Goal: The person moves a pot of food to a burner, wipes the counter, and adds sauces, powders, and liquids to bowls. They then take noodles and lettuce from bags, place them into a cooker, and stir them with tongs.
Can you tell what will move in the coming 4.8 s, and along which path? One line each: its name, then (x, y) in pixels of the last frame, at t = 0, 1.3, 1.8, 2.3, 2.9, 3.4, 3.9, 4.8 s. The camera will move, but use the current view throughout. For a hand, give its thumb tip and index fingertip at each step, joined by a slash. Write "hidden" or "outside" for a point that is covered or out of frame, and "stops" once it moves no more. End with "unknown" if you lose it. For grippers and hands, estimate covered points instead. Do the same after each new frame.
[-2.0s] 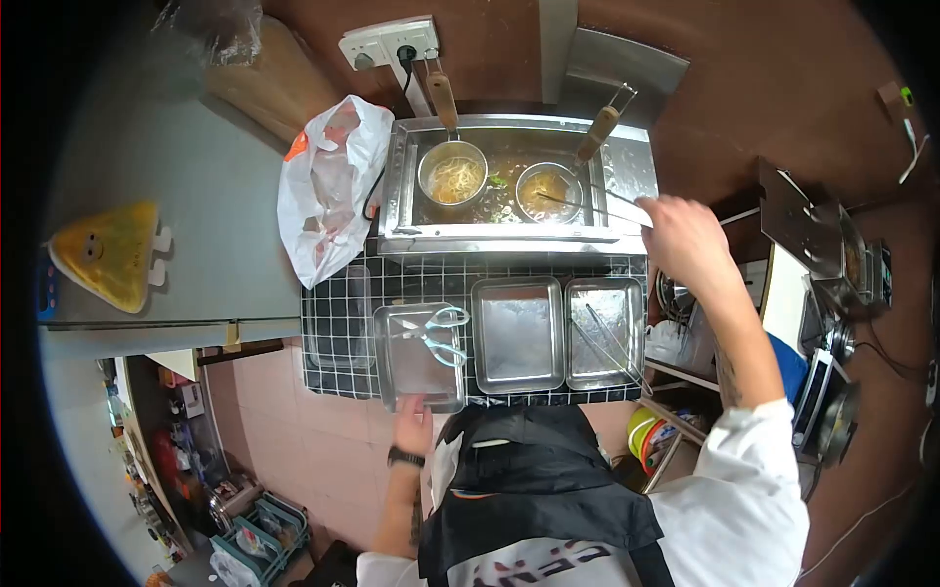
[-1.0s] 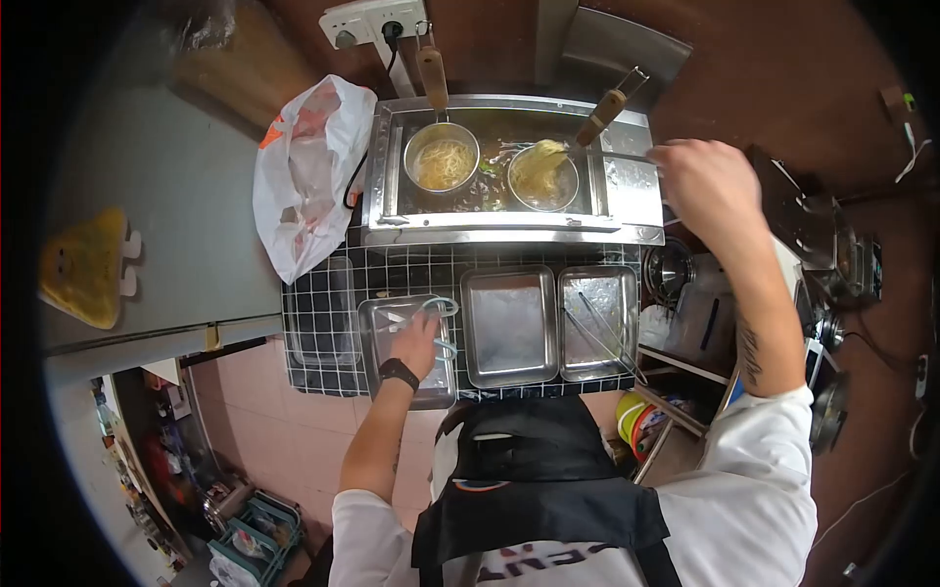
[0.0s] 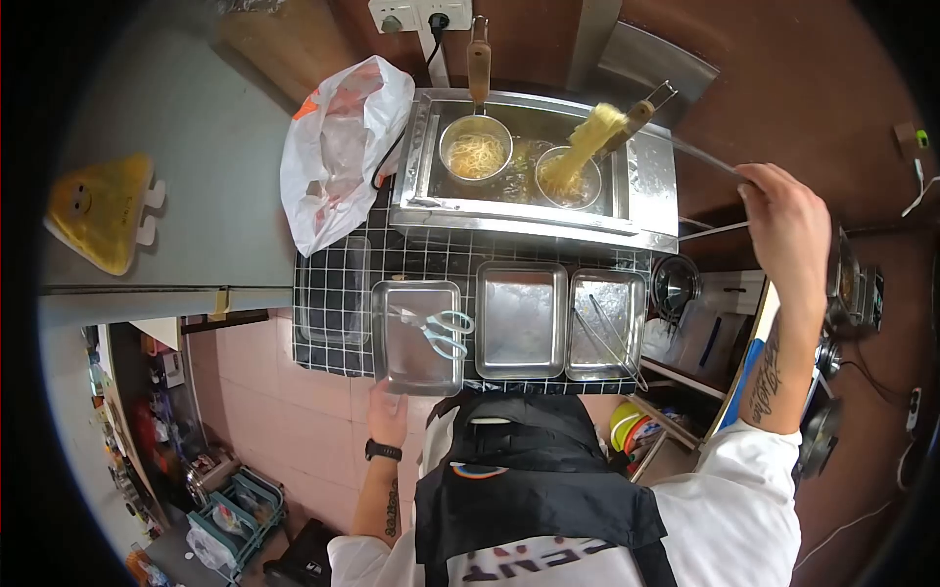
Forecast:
long metal tongs: (690, 151) (577, 133) (586, 307) (619, 223) (553, 163) (586, 285) (573, 325) (504, 149)
pale green lettuce leaf: hidden (529, 157) (530, 308) (519, 319) stops
green lettuce leaf: hidden hidden hidden hidden (504, 172) (526, 276) (522, 332) (522, 332)
portion of yellow noodles: (582, 150) (564, 181) stops
left hand: (404, 399)/(387, 378) (396, 436)/(383, 426) (392, 425)/(381, 415) (396, 433)/(385, 424) (403, 443)/(391, 436) (390, 418)/(381, 409) (402, 442)/(394, 437) (408, 430)/(403, 426)
right hand: (751, 184)/(745, 172) (633, 122)/(635, 126) (639, 317)/(634, 317) (660, 234)/(650, 221) (610, 157)/(608, 162) (647, 290)/(639, 279) (620, 318)/(621, 321) (540, 156)/(541, 157)

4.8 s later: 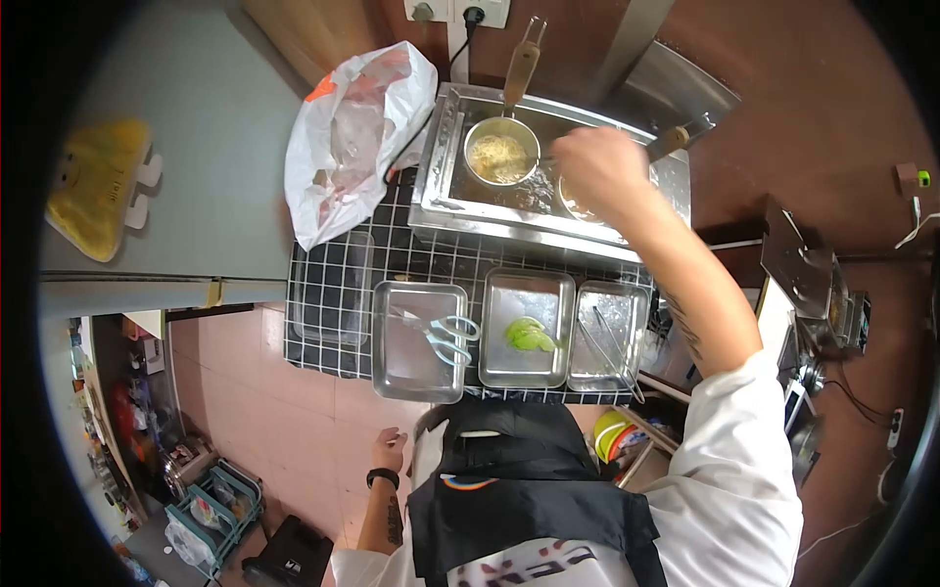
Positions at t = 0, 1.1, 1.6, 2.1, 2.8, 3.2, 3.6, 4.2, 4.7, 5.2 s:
long metal tongs: (542, 158) (581, 121) (546, 145) (586, 108) (599, 72) (537, 156) (553, 126) (541, 153) (602, 74) (523, 167)
portion of yellow noodles: (499, 157) (495, 136) (496, 151) (495, 128) (480, 116) (495, 153) (484, 148) (496, 154) (482, 118) (499, 154)
left hand: (403, 435)/(397, 430) (386, 429)/(380, 425) (390, 449)/(384, 445) (384, 430)/(378, 425) (388, 438)/(382, 434) (383, 436)/(377, 432) (387, 446)/(381, 443) stops
right hand: (578, 169)/(578, 171) (641, 144)/(637, 132) (588, 155)/(583, 146) (656, 136)/(649, 124) (701, 112)/(688, 95) (583, 166)/(580, 165) (629, 142)/(620, 137) (588, 157)/(590, 157) (712, 107)/(694, 87) (562, 164)/(563, 165)

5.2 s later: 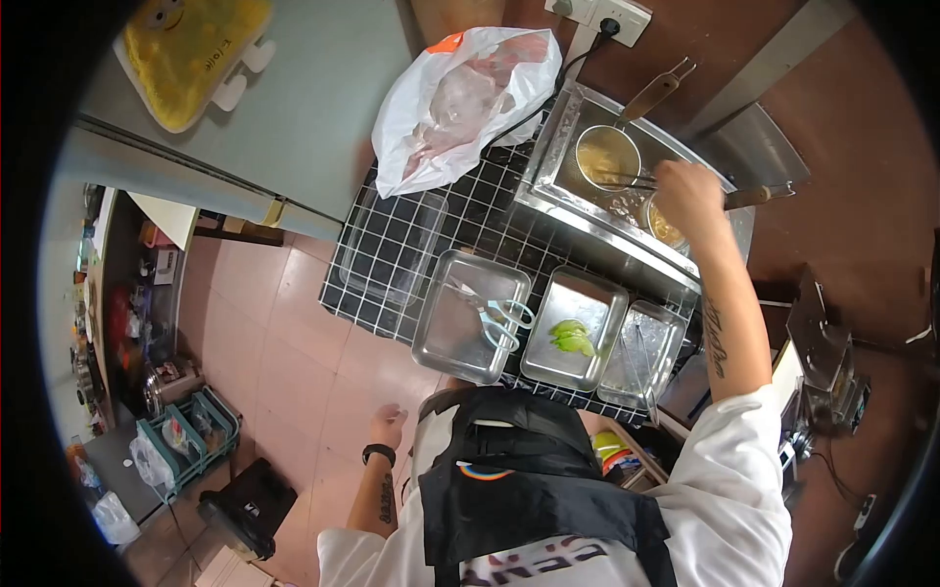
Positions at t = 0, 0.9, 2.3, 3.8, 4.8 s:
long metal tongs: (634, 181) (676, 175) (692, 242) (838, 262) (366, 384)
portion of yellow noodles: (662, 225) (662, 225) (679, 220) (806, 251) (618, 321)
left hand: (405, 412)/(398, 407) (409, 404)/(402, 399) (421, 405)/(413, 398) (446, 415)/(438, 408) (380, 462)/(375, 455)
right hand: (670, 189)/(669, 190) (717, 195)/(711, 188) (717, 251)/(715, 255) (858, 312)/(854, 301) (409, 423)/(408, 400)

